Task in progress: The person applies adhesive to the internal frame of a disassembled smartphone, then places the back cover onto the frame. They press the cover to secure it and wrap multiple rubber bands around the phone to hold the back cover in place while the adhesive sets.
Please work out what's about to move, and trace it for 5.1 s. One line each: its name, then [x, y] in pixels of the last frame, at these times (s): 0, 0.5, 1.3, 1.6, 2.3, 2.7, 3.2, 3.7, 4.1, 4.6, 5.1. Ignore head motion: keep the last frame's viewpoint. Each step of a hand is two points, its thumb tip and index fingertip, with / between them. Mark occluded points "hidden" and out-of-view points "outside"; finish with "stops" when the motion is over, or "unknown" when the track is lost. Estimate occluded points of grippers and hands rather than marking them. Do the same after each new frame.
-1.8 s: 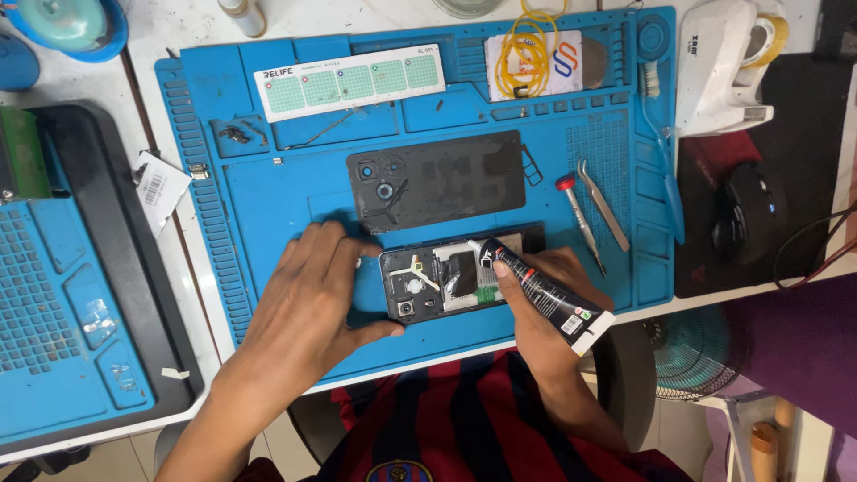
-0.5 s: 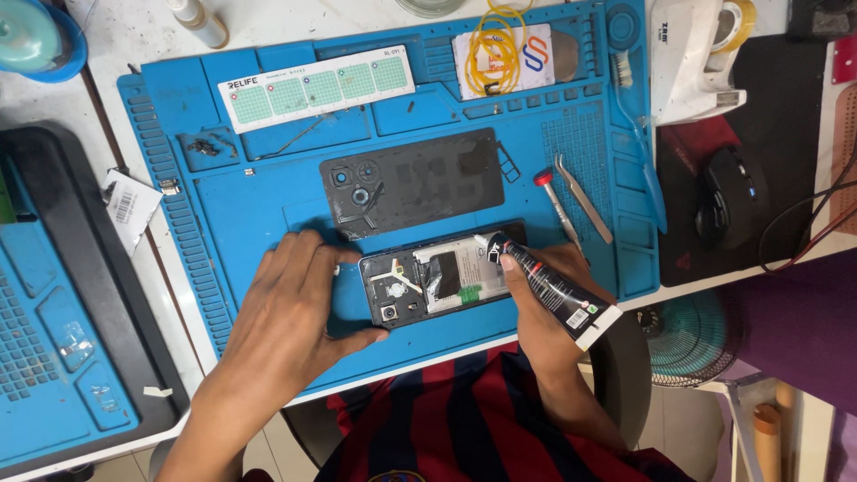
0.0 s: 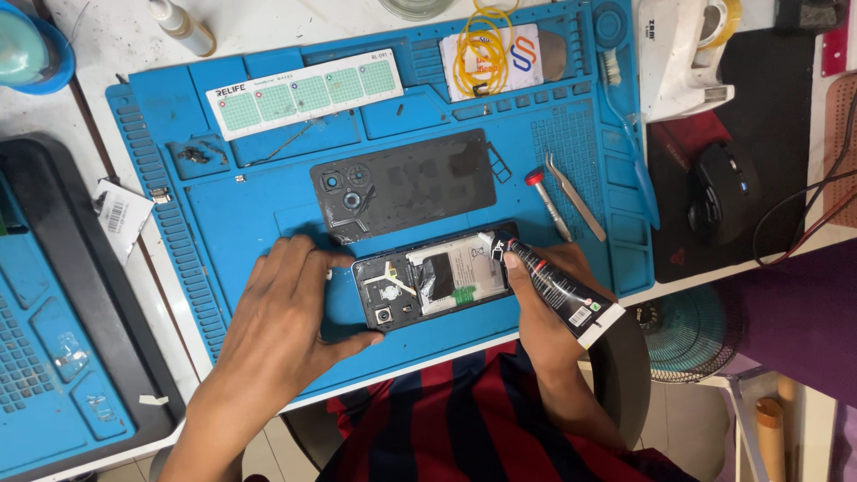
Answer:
black adhesive tube: [557, 289] [567, 287] [583, 286] [583, 287] [582, 295] [581, 307] [578, 319] [576, 321] [577, 326] [576, 337] [577, 348]
left hand: [373, 340]/[340, 264] [374, 339]/[341, 263] [373, 340]/[341, 264] [372, 342]/[340, 265] [371, 340]/[340, 262] [371, 336]/[342, 262] [378, 340]/[344, 257] [437, 323]/[346, 256] [445, 319]/[350, 261] stops
right hand: [507, 259]/[522, 254] [523, 255]/[538, 250] [543, 253]/[557, 253] [544, 253]/[561, 252] [543, 260]/[558, 261] [539, 269]/[557, 273] [537, 276]/[557, 277] [539, 281]/[553, 283] [539, 286]/[555, 291] [540, 294]/[554, 302] [541, 301]/[553, 312]

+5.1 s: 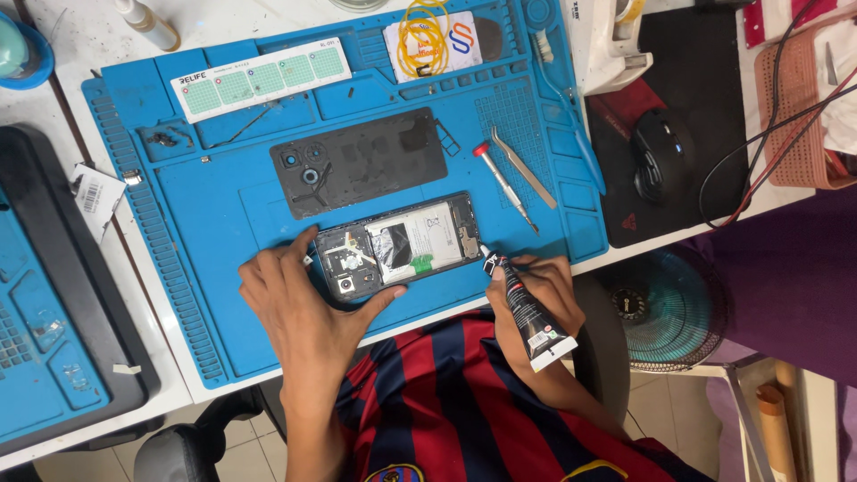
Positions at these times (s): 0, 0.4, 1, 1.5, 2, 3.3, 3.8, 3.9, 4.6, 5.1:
black adhesive tube: [530, 311] [531, 314] [534, 321] [526, 313] [406, 275] [399, 274] [398, 277] [397, 278] [394, 287] [415, 289]
left hand: [405, 291]/[307, 235] [405, 290]/[308, 234] [406, 290]/[309, 234] [393, 297]/[305, 234] [378, 291]/[296, 245] [375, 294]/[304, 247] [373, 290]/[303, 247] [372, 289]/[304, 249] [366, 283]/[301, 250] [371, 292]/[303, 249]
right hand: [493, 270]/[505, 278] [494, 274]/[506, 286] [495, 280]/[509, 294] [472, 285]/[486, 273] [358, 266]/[364, 241] [358, 266]/[360, 242] [357, 270]/[358, 245] [357, 272]/[358, 250] [358, 283]/[358, 257] [364, 275]/[373, 260]

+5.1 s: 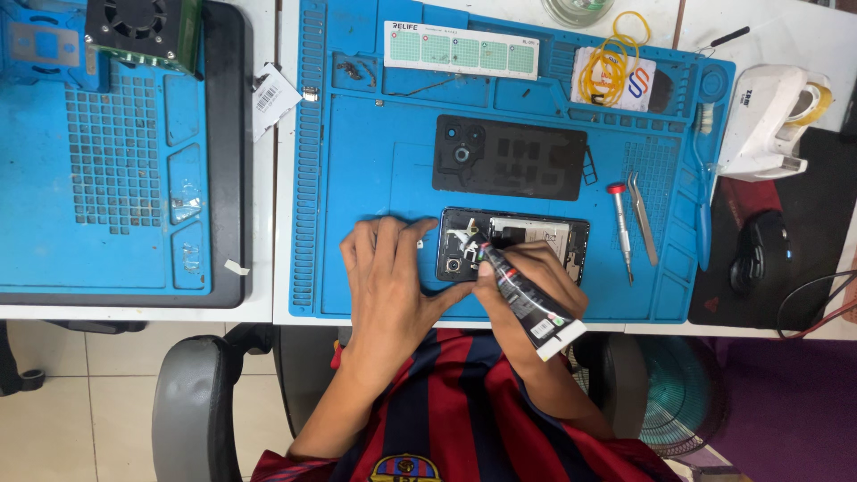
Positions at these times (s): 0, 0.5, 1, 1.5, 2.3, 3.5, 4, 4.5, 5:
black adhesive tube: [525, 297] [502, 305] [499, 297] [499, 303] [501, 310] [504, 315] [511, 316] [514, 316] [524, 311]
left hand: [471, 283]/[432, 220] [468, 278]/[432, 221] [468, 277]/[433, 223] [466, 279]/[431, 222] [464, 282]/[433, 223] [463, 290]/[433, 224] [465, 298]/[435, 221] stops
right hand: [476, 266]/[494, 255] [467, 278]/[482, 260] [464, 279]/[479, 256] [461, 282]/[477, 261] [462, 286]/[476, 270] [465, 290]/[479, 282] [462, 302]/[482, 288] [465, 306]/[479, 289] [471, 306]/[483, 294]

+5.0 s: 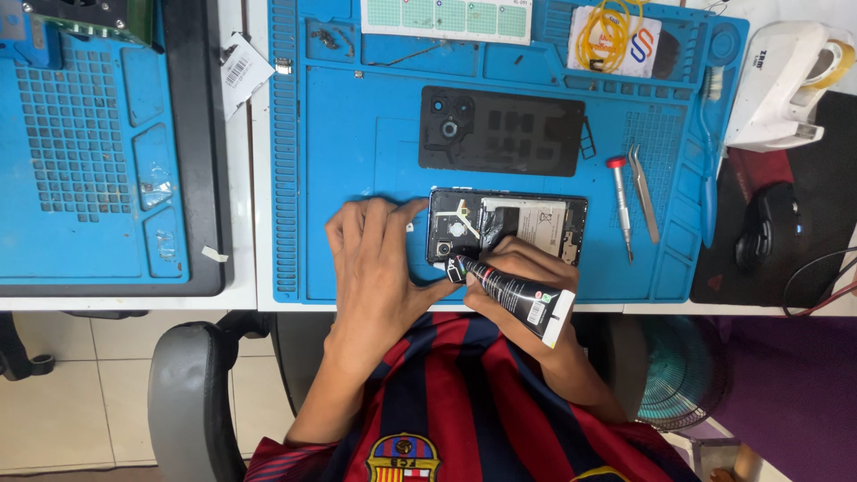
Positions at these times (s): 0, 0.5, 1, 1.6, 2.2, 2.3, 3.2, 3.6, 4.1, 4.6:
black adhesive tube: [516, 293] [523, 291] [535, 287] [539, 279] [545, 284] [548, 283] [569, 280] [581, 280] [592, 281] [605, 282]
left hand: [452, 282]/[422, 203] [453, 282]/[424, 204] [454, 274]/[423, 201] [443, 280]/[425, 204] [439, 281]/[426, 202] [440, 281]/[425, 202] [435, 279]/[422, 200] stops
right hand: [461, 288]/[473, 276] [472, 287]/[480, 279] [483, 286]/[492, 268] [497, 290]/[508, 271] [504, 292]/[515, 277] [508, 292]/[518, 277] [528, 282]/[543, 278] [540, 281]/[553, 274] [548, 283]/[562, 275] [561, 281]/[575, 275]

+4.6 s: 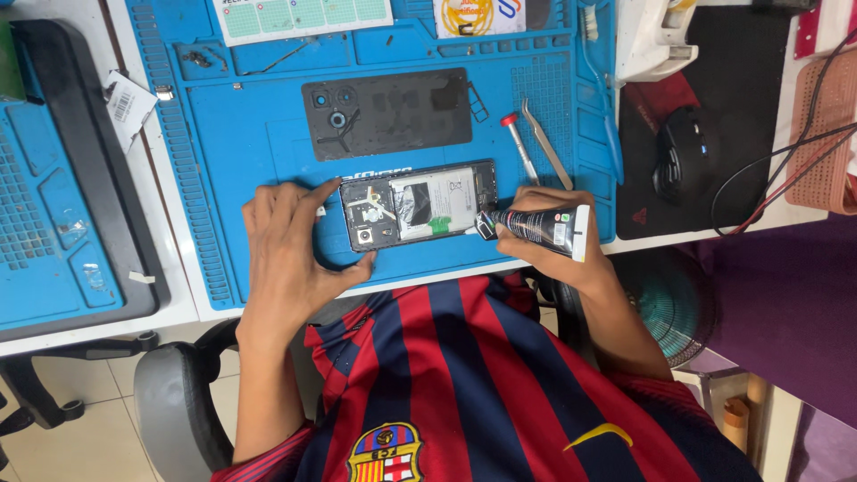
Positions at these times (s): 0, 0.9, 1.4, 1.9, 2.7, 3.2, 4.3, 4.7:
black adhesive tube: [538, 228] [560, 225] [572, 222] [577, 221] [648, 201] [556, 162] [550, 155] [581, 187]
small white tube cap: [320, 212] [320, 212] [320, 212] [320, 212] [322, 212] [404, 214] [427, 207] [429, 191]
left hand: [369, 259]/[332, 183] [368, 259]/[335, 187] [370, 260]/[334, 187] [368, 260]/[334, 186] [381, 277]/[332, 181] [414, 206]/[410, 190] [427, 206]/[420, 196] [426, 205]/[418, 184]
right hand: [497, 236]/[508, 227] [517, 233]/[529, 227] [527, 231]/[536, 224] [532, 230]/[546, 224] [602, 203]/[603, 188] [500, 176]/[502, 142] [509, 177]/[504, 144] [495, 194]/[510, 159]

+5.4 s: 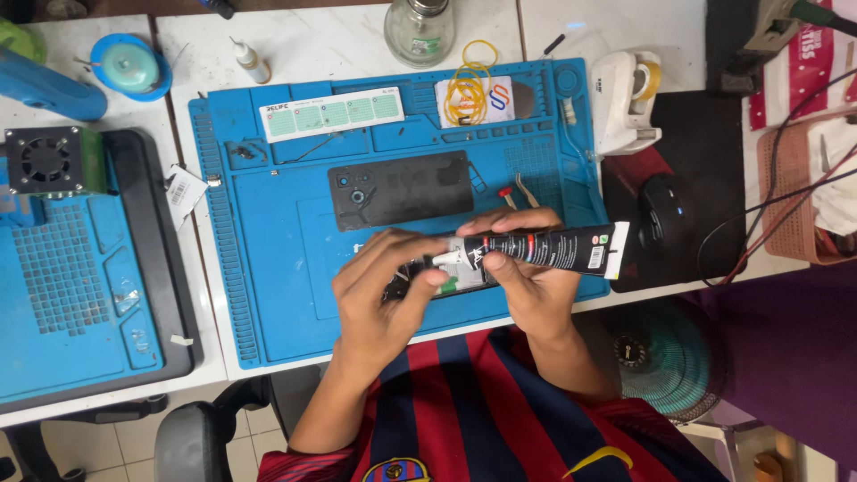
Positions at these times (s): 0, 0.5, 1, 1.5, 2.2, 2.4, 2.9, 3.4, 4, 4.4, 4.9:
black adhesive tube: [546, 249] [606, 131] [580, 145] [523, 149] stops
opened smartphone with exposed battery: [431, 269] [431, 269] [433, 265] [465, 271] [358, 248] [366, 273] [371, 274] [370, 273] [377, 264] [389, 262] [377, 258]
small white tube cap: [446, 258] [559, 201] [567, 207] [577, 215] stops
left hand: [455, 271]/[438, 249] [404, 315]/[365, 223] [377, 318]/[349, 225] [443, 328]/[390, 200] [274, 236]/[324, 135] [277, 224]/[358, 137] [290, 218]/[396, 184] [292, 217]/[373, 169] [300, 210]/[397, 190] [313, 214]/[392, 182] [305, 209]/[393, 183]
right hand: [487, 257]/[500, 227] [568, 156]/[625, 99] [559, 167]/[593, 116] [487, 315]/[475, 185] [429, 367]/[466, 148] [460, 319]/[430, 132] [445, 309]/[412, 151] [459, 347]/[433, 212] [521, 409]/[446, 272] [494, 370]/[448, 233] [516, 429]/[452, 304]

